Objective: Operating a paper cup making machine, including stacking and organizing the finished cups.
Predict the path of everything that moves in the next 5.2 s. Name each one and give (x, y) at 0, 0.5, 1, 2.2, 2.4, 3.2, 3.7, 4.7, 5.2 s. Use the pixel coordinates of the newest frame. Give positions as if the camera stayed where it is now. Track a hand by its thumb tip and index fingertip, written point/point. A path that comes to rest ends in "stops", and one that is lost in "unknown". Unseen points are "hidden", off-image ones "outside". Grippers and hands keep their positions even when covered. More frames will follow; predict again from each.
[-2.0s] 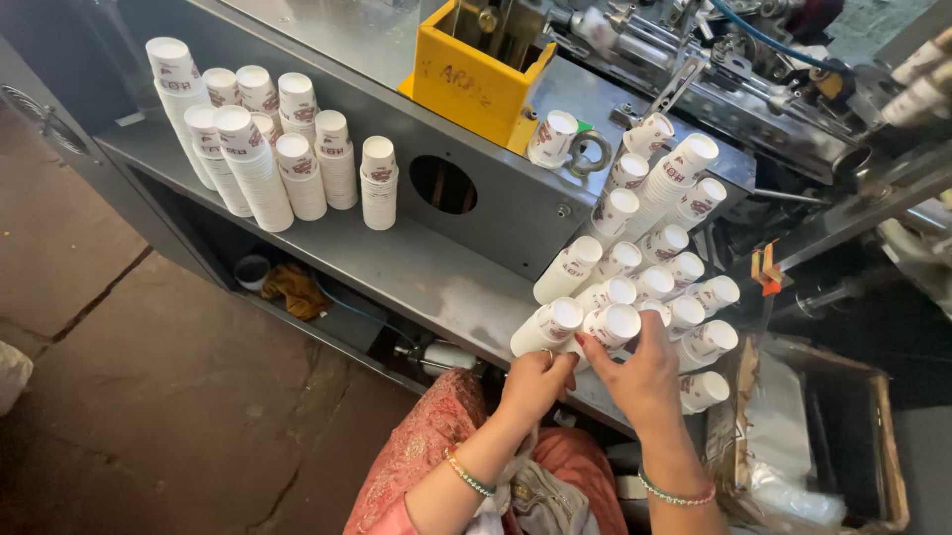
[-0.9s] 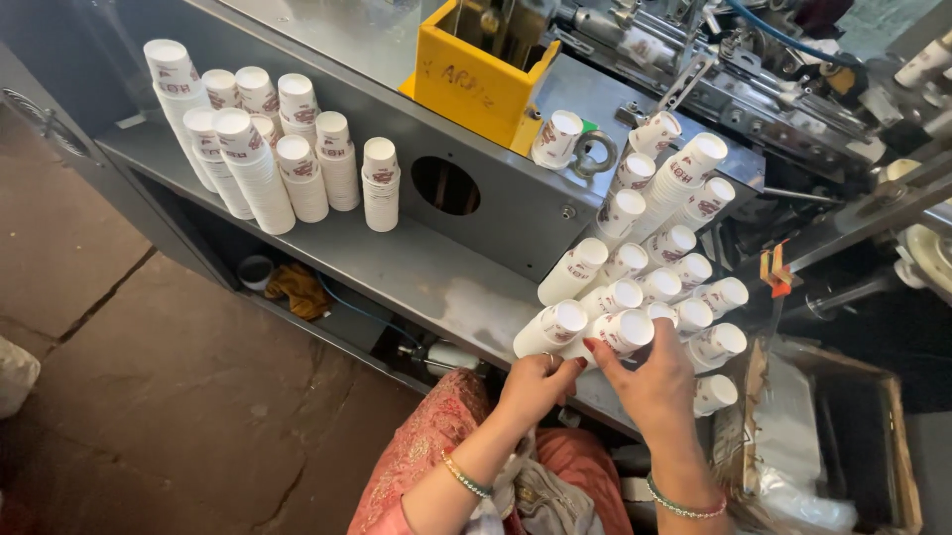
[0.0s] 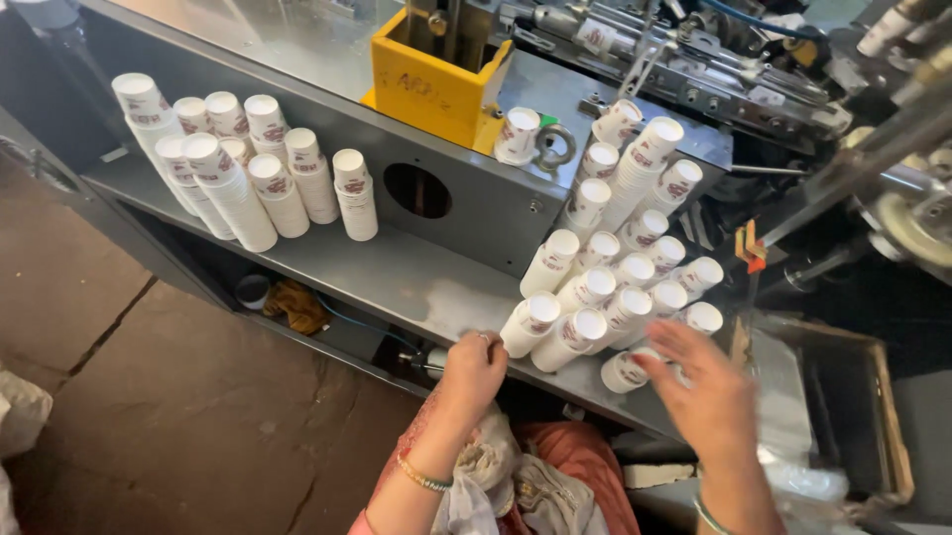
stack of printed paper cups: (568, 340) (557, 407) (569, 411) (613, 424) (606, 431) (613, 431) (630, 434) stops
left hand: (501, 343)/(501, 339) (524, 374)/(522, 377) (564, 417)/(577, 406) (585, 458)/(566, 408) (585, 461)/(574, 406) (594, 460)/(575, 413) (601, 461)/(567, 433) (602, 469)/(582, 416) (612, 478)/(584, 416)
right hand: (643, 357)/(663, 321) (541, 436)/(556, 401) (544, 469)/(572, 420) (642, 440)/(632, 393) (623, 453)/(619, 402) (629, 455)/(628, 399) (643, 465)/(637, 403) (637, 466)/(638, 408) (640, 466)/(632, 409)

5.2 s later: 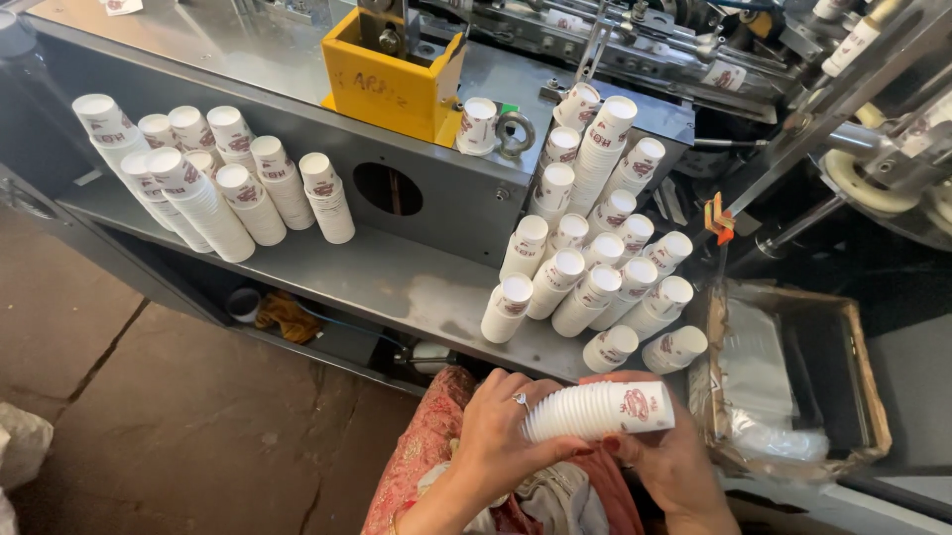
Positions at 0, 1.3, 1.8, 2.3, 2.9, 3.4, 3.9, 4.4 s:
stack of printed paper cups: (598, 412) (624, 415) (641, 413) (655, 412) (657, 418) (677, 416) (665, 409) (547, 333)
left hand: (588, 451)/(559, 394) (586, 441)/(575, 385) (570, 437)/(559, 393) (586, 446)/(564, 382) (592, 446)/(559, 367) (566, 420)/(568, 417) (558, 408)/(569, 411) (505, 345)/(490, 311)
right hand: (615, 438)/(607, 384) (624, 438)/(643, 385) (646, 435)/(677, 384) (642, 430)/(642, 383) (620, 437)/(643, 388) (651, 432)/(677, 380) (613, 427)/(617, 384) (526, 358)/(556, 331)

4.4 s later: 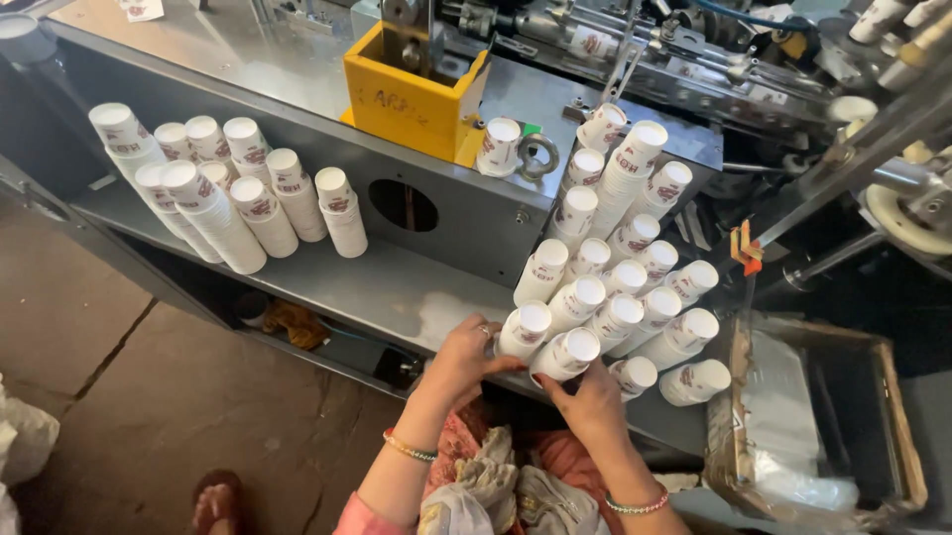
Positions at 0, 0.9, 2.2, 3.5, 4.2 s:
stack of printed paper cups: (564, 357) (544, 340) stops
stack of printed paper cups: (341, 213) (341, 213) (586, 379) (586, 379) (593, 370)
left hand: (518, 364)/(505, 328) (388, 264)/(367, 268) (538, 412)/(524, 408) (554, 405)/(547, 401) (551, 403)/(547, 398)
right hand: (539, 378)/(571, 351) (566, 390)/(582, 363) (561, 404)/(588, 383) (564, 401)/(585, 376) (583, 393)/(605, 365)

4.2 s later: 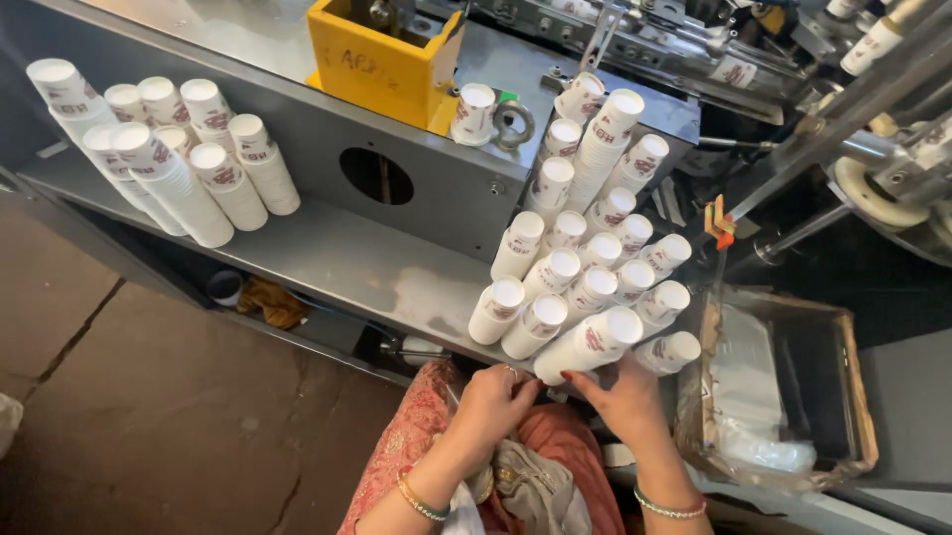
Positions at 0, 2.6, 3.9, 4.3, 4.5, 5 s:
stack of printed paper cups: (577, 352) hidden (541, 344) (537, 343) (549, 337) (568, 298)
tall stack of paper cups: (174, 186) (298, 279) (587, 318) (585, 325) (655, 317) (581, 330)
left hand: (536, 386)/(532, 381) (341, 322)/(317, 296) (539, 359)/(526, 381) (555, 361)/(543, 387) (554, 367)/(531, 390) (565, 386)/(539, 346)

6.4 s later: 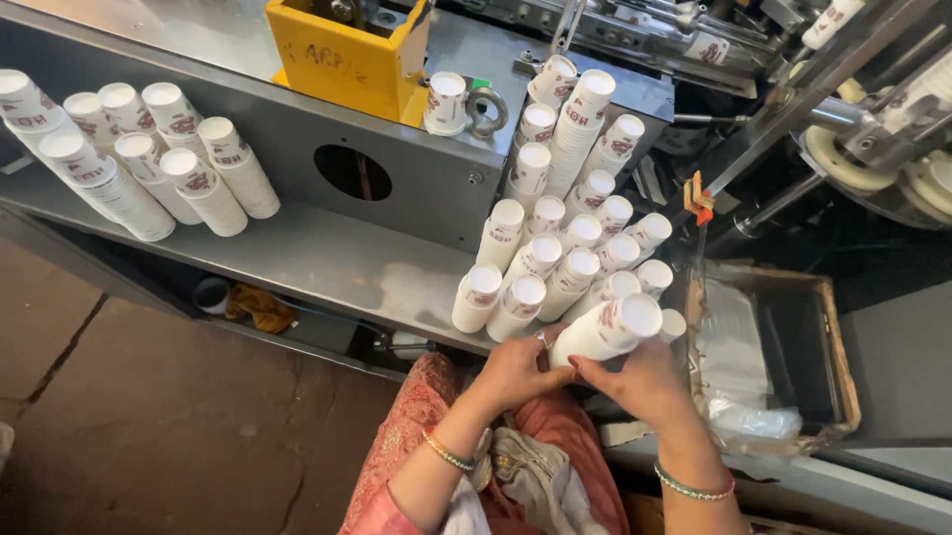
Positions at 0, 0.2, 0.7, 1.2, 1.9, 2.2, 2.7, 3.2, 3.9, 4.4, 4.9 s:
tall stack of paper cups: (605, 330) (604, 339) (674, 364) (779, 388) (729, 360) (610, 339) (613, 357) (725, 315) (588, 327) (577, 312) (580, 308)
left hand: (573, 376)/(566, 324) (575, 371)/(568, 321) (582, 369)/(567, 325) (584, 372)/(569, 328) (581, 372)/(566, 326) (580, 384)/(567, 335) (580, 376)/(563, 334) (573, 369)/(554, 325) (562, 367)/(540, 333) (534, 355)/(522, 362) (549, 343)/(542, 364)
right hand: (576, 362)/(593, 324) (575, 360)/(591, 327) (614, 365)/(648, 326) (670, 345)/(714, 318) (647, 357)/(672, 321) (575, 368)/(594, 330) (585, 373)/(603, 335) (674, 331)/(701, 308) (584, 367)/(592, 317) (575, 333)/(589, 285) (573, 336)/(582, 285)

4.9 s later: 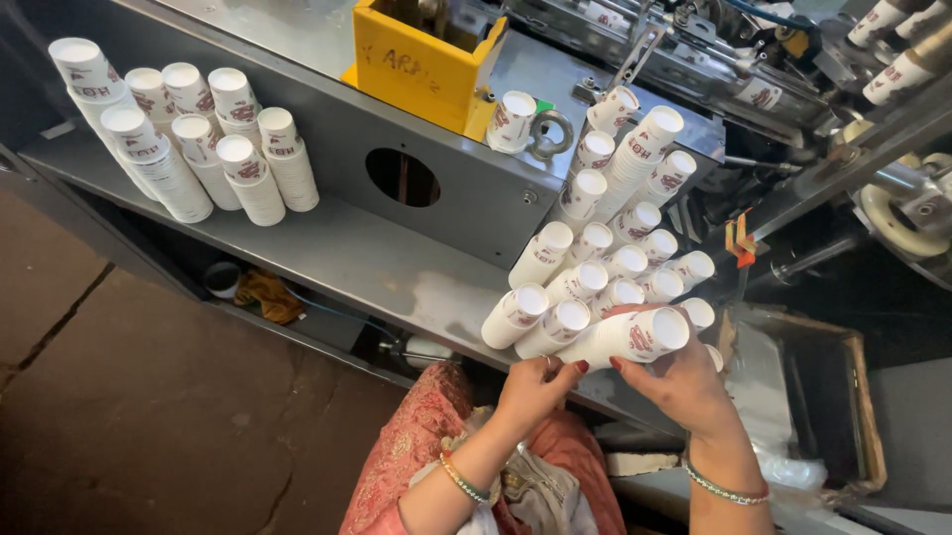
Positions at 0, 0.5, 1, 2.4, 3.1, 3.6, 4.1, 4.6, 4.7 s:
tall stack of paper cups: (625, 337) (691, 345) (564, 403) (438, 257) stops
few nested paper cups: (510, 122) (510, 122) (510, 122) (525, 66) (417, 379) outside hidden hidden hidden
clear plastic sleeve: hidden hidden hidden hidden hidden hidden (297, 460) (517, 391) (529, 440)
left hand: (583, 367)/(571, 388) (592, 374)/(573, 389) (552, 435)/(542, 396) (428, 336)/(415, 346) (420, 403)/(423, 396) outside (357, 360)/(369, 362) (490, 317)/(509, 332) (499, 325)/(525, 344)
right hand: (614, 364)/(627, 314) (647, 370)/(663, 323) (654, 417)/(658, 387) (502, 100)/(534, 20) unknown

